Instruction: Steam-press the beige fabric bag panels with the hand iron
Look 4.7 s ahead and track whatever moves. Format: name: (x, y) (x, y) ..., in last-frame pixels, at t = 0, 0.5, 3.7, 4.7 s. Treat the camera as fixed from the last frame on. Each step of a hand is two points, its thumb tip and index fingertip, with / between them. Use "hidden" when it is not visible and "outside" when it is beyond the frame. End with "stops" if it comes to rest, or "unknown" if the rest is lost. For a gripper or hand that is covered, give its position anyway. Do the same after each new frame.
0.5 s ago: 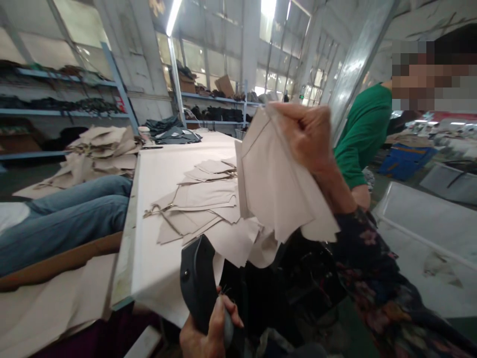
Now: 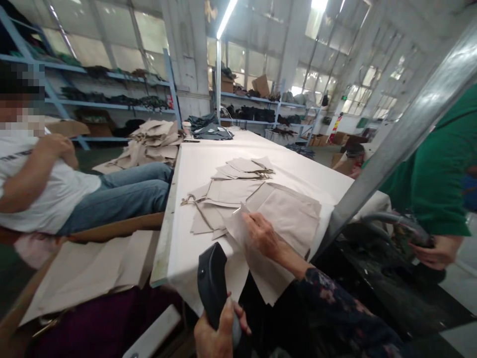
black hand iron: (215, 293) (234, 263) (225, 273) (266, 226)
bunch of beige fabric bag panels: (277, 231) (277, 232) (281, 240) (275, 229)
left hand: (236, 294)/(233, 299) (250, 265)/(249, 273) (242, 273)/(244, 290) (276, 229)/(275, 238)
right hand: (246, 227)/(240, 219) (258, 224)/(252, 218) (271, 225)/(267, 232) (268, 248)/(262, 244)

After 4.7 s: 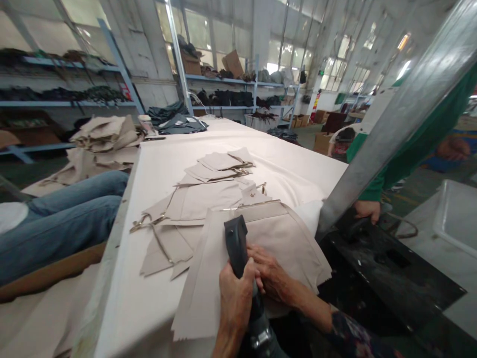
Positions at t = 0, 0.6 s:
black hand iron: (238, 254) (205, 271)
left hand: (252, 256)/(253, 267) (228, 271)/(230, 286)
right hand: (246, 280)/(238, 274) (238, 221)/(239, 212)

